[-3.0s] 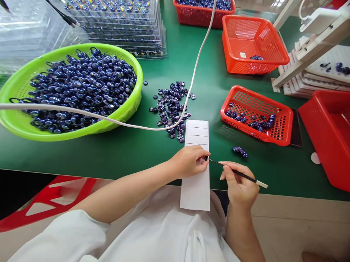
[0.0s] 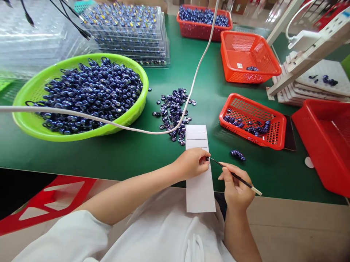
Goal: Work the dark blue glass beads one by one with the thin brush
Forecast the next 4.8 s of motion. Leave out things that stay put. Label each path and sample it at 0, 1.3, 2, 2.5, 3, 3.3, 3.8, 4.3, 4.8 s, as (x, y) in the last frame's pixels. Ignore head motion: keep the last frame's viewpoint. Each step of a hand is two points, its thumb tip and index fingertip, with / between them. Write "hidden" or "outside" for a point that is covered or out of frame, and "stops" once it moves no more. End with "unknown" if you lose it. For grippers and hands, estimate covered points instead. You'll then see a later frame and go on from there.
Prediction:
thin black brush-like tool with a pale end: (236, 175) (270, 183) (267, 181) (269, 181) (267, 180) (245, 173) (220, 166) (221, 167) (251, 172)
white lined paper strip: (199, 169) (199, 169) (199, 169) (199, 169) (199, 169) (199, 169) (203, 164) stops
left hand: (207, 162)/(211, 158) (235, 154)/(233, 152) (226, 163)/(228, 161) (224, 162)/(227, 163) (222, 151)/(230, 151) (189, 161)/(199, 161) (184, 165)/(194, 162) (182, 164)/(194, 162) (205, 158)/(206, 158)
right hand: (224, 170)/(226, 167) (262, 174)/(262, 174) (260, 172)/(261, 173) (262, 172)/(262, 173) (258, 169)/(259, 171) (231, 168)/(232, 166) (208, 163)/(211, 164) (209, 165)/(210, 165) (243, 165)/(244, 167)

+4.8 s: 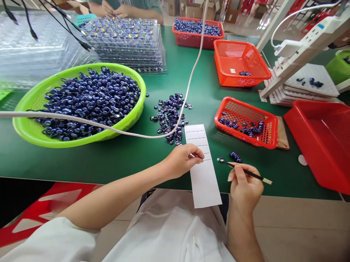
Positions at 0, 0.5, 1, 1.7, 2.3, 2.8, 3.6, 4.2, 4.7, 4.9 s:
thin black brush-like tool with a pale end: (246, 172) (244, 173) (245, 173) (241, 175) (238, 179) (232, 174) (238, 174) stops
dark blue glass bead: (194, 155) (205, 159) (208, 161) (209, 162) (210, 160) (210, 160) stops
left hand: (201, 160)/(203, 160) (206, 163)/(209, 161) (212, 163)/(209, 163) (208, 162)/(210, 161) (207, 160)/(214, 159) (209, 164)/(215, 159) (208, 164)/(212, 160) stops
right hand: (238, 165)/(240, 167) (234, 166)/(236, 168) (235, 167)/(238, 169) (229, 167)/(230, 167) (228, 177)/(230, 176) (224, 173)/(226, 171) (226, 167)/(226, 166) stops

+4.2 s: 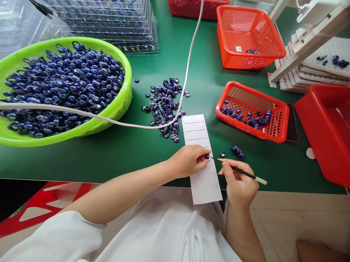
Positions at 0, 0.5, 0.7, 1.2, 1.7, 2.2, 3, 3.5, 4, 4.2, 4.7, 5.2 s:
thin black brush-like tool with a pale end: (239, 170) (240, 172) (239, 171) (239, 171) (238, 171) (237, 171) (235, 174) (237, 174) (249, 177) (263, 178) (268, 182) (255, 176)
dark blue glass bead: (207, 156) (207, 156) (207, 156) (207, 156) (207, 156) (207, 156) (206, 157) (206, 157) (194, 142) hidden hidden hidden
dark blue glass bead: (223, 154) (223, 154) (223, 154) (223, 154) (223, 154) (223, 154) (223, 154) (223, 154) (223, 154) (223, 154) (208, 155) (192, 155)
left hand: (207, 160)/(212, 155) (207, 160)/(211, 154) (208, 160)/(212, 154) (207, 160)/(211, 154) (207, 160)/(212, 154) (207, 160)/(212, 155) (205, 160)/(211, 156) (204, 160)/(212, 156) (192, 146)/(200, 139) (168, 131)/(169, 114) (222, 157)/(219, 159) (195, 155)/(199, 155)
right hand: (225, 163)/(226, 162) (226, 164)/(226, 163) (226, 164)/(227, 163) (226, 164)/(227, 162) (225, 164)/(226, 162) (225, 164)/(225, 162) (221, 168)/(222, 165) (223, 167)/(223, 165) (235, 169)/(238, 168) (251, 167)/(255, 169) (256, 170)/(260, 171) (242, 167)/(243, 166)

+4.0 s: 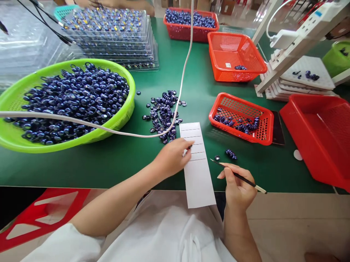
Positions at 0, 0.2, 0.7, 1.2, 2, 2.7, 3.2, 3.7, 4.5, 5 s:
thin black brush-like tool with a pale end: (240, 176) (252, 176) (256, 180) (245, 175) (216, 166) (217, 166) (215, 165) (233, 169) (231, 171) (228, 171)
dark blue glass bead: (217, 158) (217, 158) (204, 158) (189, 158) hidden hidden hidden hidden (200, 160) (199, 162)
left hand: (188, 150)/(195, 144) (166, 137)/(167, 121) (216, 160)/(214, 162) (191, 158)/(195, 158) (182, 174)/(184, 175) (182, 177)/(186, 178) (182, 177)/(186, 179) (186, 169)/(188, 167) (198, 164)/(204, 160) (194, 166)/(204, 162)
right hand: (227, 169)/(230, 169) (242, 167)/(245, 169) (246, 170)/(250, 171) (234, 168)/(235, 167) (204, 164)/(207, 164) (206, 164)/(208, 164) (203, 163)/(205, 164) (220, 164)/(222, 166) (219, 166)/(220, 165) (216, 167)/(217, 166)

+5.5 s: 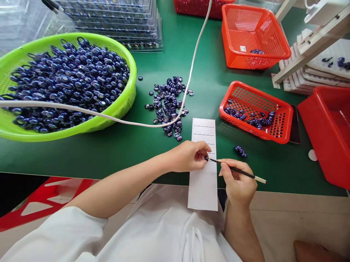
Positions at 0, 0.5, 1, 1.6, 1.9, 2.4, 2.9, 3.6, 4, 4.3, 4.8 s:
thin black brush-like tool with a pale end: (237, 170) (238, 172) (239, 172) (238, 171) (237, 170) (235, 177) (236, 176) (234, 173) (247, 175) (274, 178) (265, 159)
left hand: (202, 163)/(211, 155) (204, 162)/(210, 158) (203, 162)/(210, 158) (202, 162)/(210, 159) (202, 162)/(210, 158) (204, 160)/(207, 156) (204, 161)/(208, 156) (201, 163)/(208, 158) (198, 155)/(202, 151) (167, 126)/(171, 117) (229, 153)/(233, 145)
right hand: (223, 165)/(226, 164) (224, 166)/(226, 165) (224, 166)/(226, 164) (224, 166)/(226, 165) (224, 166)/(225, 164) (221, 171)/(221, 169) (223, 170)/(225, 167) (221, 167)/(221, 162) (234, 167)/(234, 166) (266, 168)/(268, 167) (260, 150)/(258, 149)

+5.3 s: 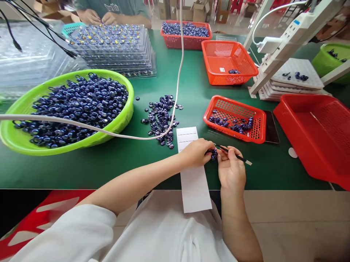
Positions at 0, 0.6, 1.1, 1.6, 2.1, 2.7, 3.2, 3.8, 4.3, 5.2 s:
thin black brush-like tool with a pale end: (232, 154) (245, 166) (242, 167) (237, 169) (204, 164) (202, 165) (224, 166) (232, 167) (228, 168) (215, 169)
dark blue glass bead: hidden hidden (207, 154) hidden hidden hidden (179, 159) (198, 157) stops
left hand: (210, 153)/(213, 152) (213, 166)/(208, 158) (206, 157)/(209, 153) (189, 159)/(192, 160) (174, 162)/(183, 163) (174, 163)/(182, 164) (180, 161)/(182, 158) (199, 161)/(200, 157) (201, 164)/(201, 162) (199, 163)/(203, 157)
right hand: (232, 149)/(231, 149) (242, 161)/(241, 161) (237, 161)/(238, 160) (230, 164)/(231, 163) (193, 164)/(195, 164) (192, 164)/(194, 165) (215, 161)/(217, 163) (225, 161)/(226, 163) (225, 166)/(225, 166) (208, 169)/(209, 167)

